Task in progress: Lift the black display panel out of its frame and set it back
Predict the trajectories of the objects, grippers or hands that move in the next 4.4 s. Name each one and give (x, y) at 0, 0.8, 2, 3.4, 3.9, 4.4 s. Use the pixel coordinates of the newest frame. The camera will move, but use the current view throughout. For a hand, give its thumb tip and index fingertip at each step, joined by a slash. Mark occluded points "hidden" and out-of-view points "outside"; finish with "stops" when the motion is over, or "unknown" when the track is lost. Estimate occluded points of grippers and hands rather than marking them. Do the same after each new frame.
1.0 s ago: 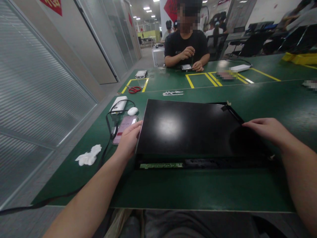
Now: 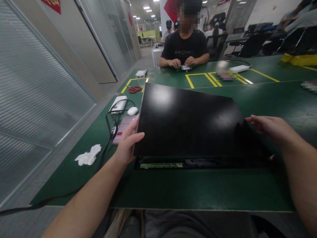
black display panel: (194, 120) (200, 117) (254, 93) (281, 101) (285, 101) (285, 101)
left hand: (146, 134)/(150, 113) (131, 121)/(136, 117) (156, 133)/(155, 129) (159, 144)/(163, 143) stops
right hand: (252, 117)/(246, 120) (275, 113)/(268, 107) (305, 107)/(305, 106) outside/(314, 115) outside outside

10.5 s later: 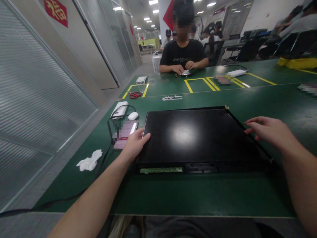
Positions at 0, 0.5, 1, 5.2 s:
black display panel: (194, 134) (195, 135) (196, 134) (200, 138)
left hand: (154, 135)/(152, 129) (151, 135)/(150, 128) (149, 134)/(147, 127) (143, 146)/(147, 139)

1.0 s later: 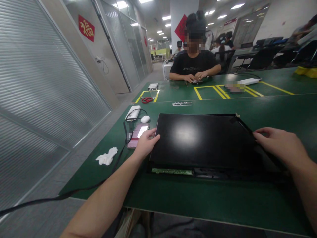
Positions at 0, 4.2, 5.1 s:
left hand: (160, 136)/(159, 129) (155, 147)/(158, 140) (158, 139)/(160, 130)

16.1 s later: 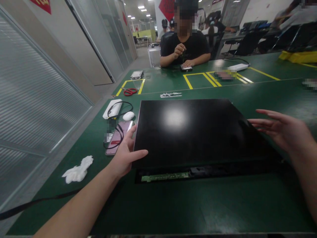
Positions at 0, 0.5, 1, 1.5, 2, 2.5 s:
left hand: (150, 151)/(142, 125) (154, 155)/(149, 130) (154, 154)/(149, 130) stops
right hand: (270, 115)/(257, 111) (267, 116)/(254, 116) (265, 118)/(254, 116) (259, 118)/(248, 119) (257, 121)/(250, 123) (251, 124)/(247, 124)

